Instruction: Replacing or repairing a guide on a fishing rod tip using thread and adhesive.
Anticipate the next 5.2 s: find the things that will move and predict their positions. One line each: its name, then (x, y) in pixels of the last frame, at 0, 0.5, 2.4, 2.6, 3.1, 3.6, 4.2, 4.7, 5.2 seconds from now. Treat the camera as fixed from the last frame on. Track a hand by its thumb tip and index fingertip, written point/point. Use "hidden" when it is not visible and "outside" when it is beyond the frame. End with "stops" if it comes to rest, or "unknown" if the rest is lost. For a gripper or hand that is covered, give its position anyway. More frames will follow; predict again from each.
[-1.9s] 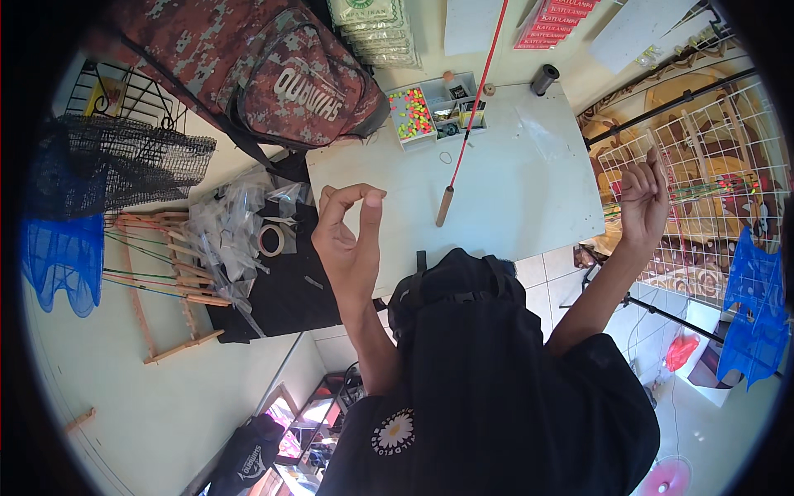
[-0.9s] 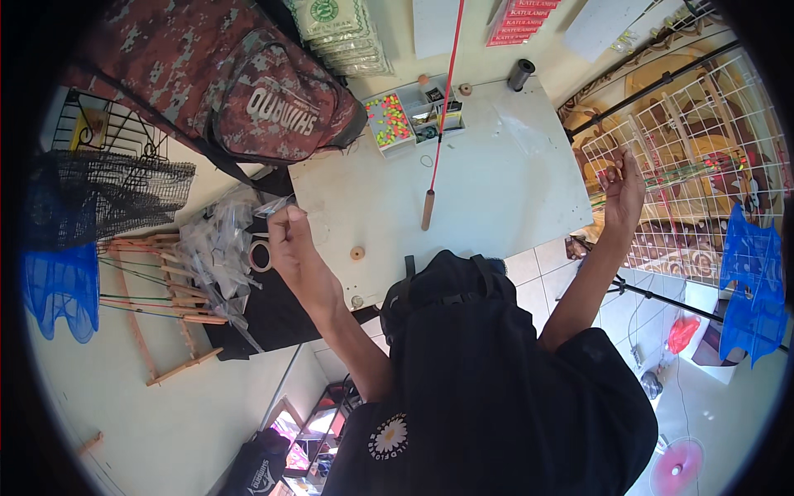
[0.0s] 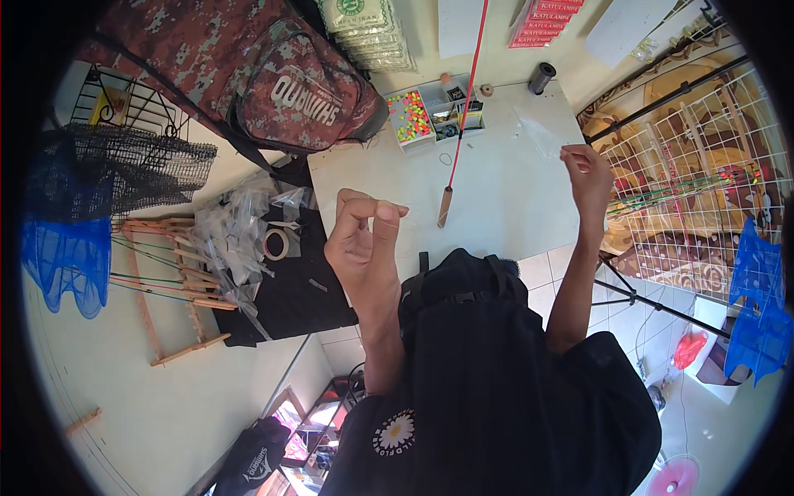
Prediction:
thin pale thread: hidden (439, 216) (437, 213) (437, 212) (441, 208) (443, 203) stops
left hand: (393, 206)/(395, 215) (414, 211)/(417, 222) (431, 208)/(432, 205) (430, 208)/(428, 203) (426, 209)/(421, 203) (426, 209)/(423, 201) (432, 206)/(424, 200) (431, 205)/(423, 199) (427, 204)/(419, 198)
right hand: (565, 153)/(566, 149) (459, 209)/(463, 195) (443, 219)/(446, 207) (444, 218)/(446, 208) (450, 216)/(451, 205) (451, 213)/(455, 200) stops

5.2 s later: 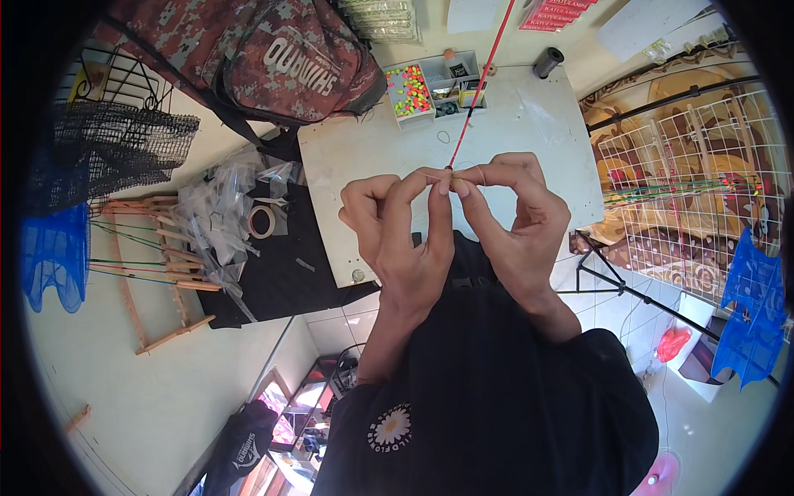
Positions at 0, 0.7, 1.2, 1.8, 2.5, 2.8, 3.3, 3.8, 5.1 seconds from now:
thin pale thread: (452, 181) (454, 182) (454, 181) (447, 180) (458, 179) (456, 181) (464, 189) (467, 195) (457, 194)
left hand: (434, 185)/(426, 178) (443, 186)/(433, 174) (445, 188)/(436, 171) (441, 185)/(432, 171) (448, 187)/(439, 175) (449, 188)/(438, 176) (403, 211)/(388, 165) (460, 205)/(442, 180) unknown
right hand: (462, 192)/(464, 179) (467, 195)/(471, 183) (465, 193)/(469, 182) (461, 193)/(461, 175) (475, 186)/(473, 172) (474, 192)/(476, 178) (478, 197)/(482, 184) (481, 199)/(488, 184) (472, 205)/(471, 182)

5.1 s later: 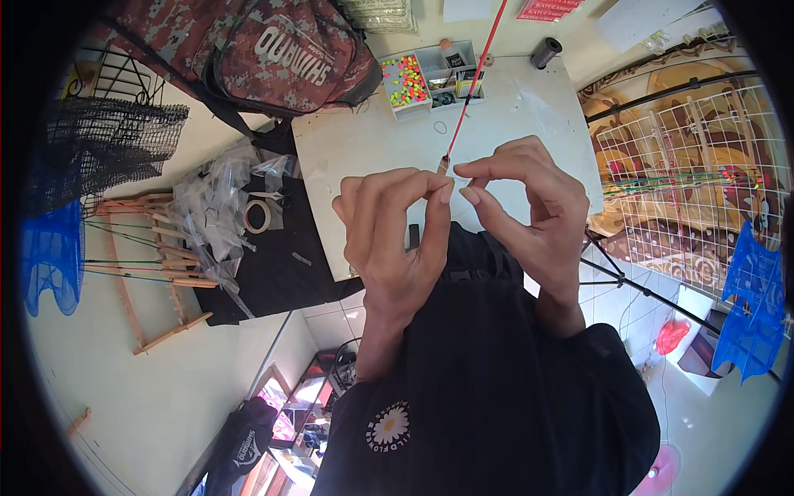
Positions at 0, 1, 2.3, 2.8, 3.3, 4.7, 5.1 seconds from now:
right hand: (471, 194)/(470, 170) (475, 196)/(474, 178) (487, 195)/(522, 182) (485, 197)/(520, 185) (491, 184)/(519, 162) (473, 183)/(507, 168) (481, 180)/(502, 168)

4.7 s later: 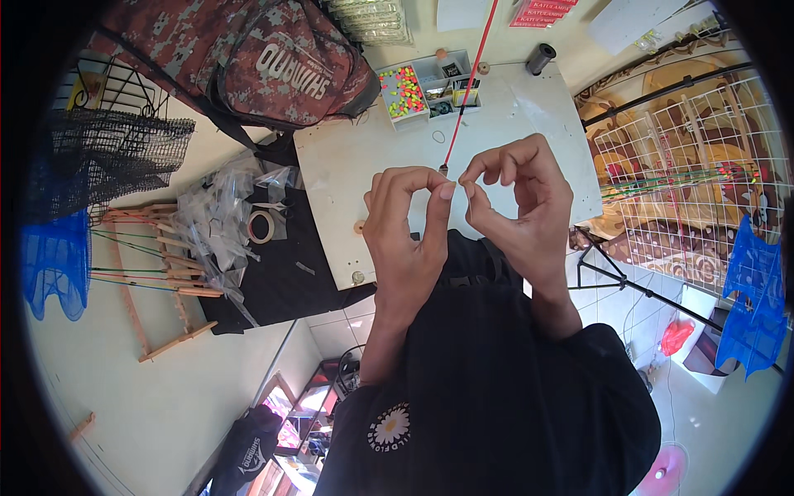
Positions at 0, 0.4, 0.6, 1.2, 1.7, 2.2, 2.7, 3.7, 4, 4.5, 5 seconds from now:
thin pale thread: (458, 185) (456, 187) (461, 183) (450, 186) (449, 185) (453, 184) (445, 186) (440, 181) (443, 179) (440, 180) (446, 192)
left hand: (446, 186)/(435, 188) (449, 191)/(438, 190) (449, 189)/(437, 190) (441, 186)/(431, 187) (441, 186)/(432, 185) (439, 184)/(431, 187) (436, 186)/(427, 182) (431, 182)/(422, 177) (423, 181)/(414, 176) (425, 183)/(416, 176) (428, 186)/(421, 180)
right hand: (468, 191)/(500, 175) (475, 188)/(495, 175) (480, 180)/(489, 172) (466, 198)/(466, 185) (460, 196)/(455, 189) (464, 193)/(461, 187) (455, 204)/(451, 188) (446, 188)/(443, 185) (467, 180)/(457, 178) (452, 179)/(443, 178) (472, 178)/(455, 193)

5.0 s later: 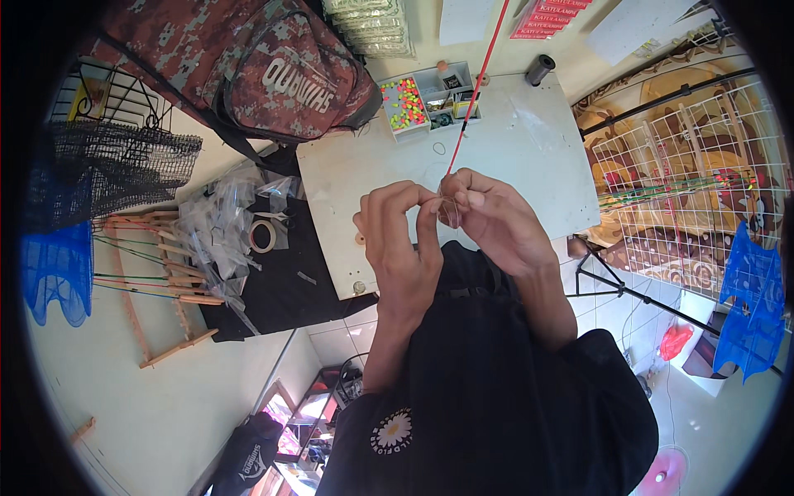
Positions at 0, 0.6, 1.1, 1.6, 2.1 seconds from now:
thin pale thread: (449, 208) (451, 204) (445, 195) (441, 197) (433, 194)
right hand: (474, 195)/(457, 209) (486, 214)/(476, 203) (468, 208)/(473, 192) (473, 212)/(453, 187) (512, 219)/(436, 154)

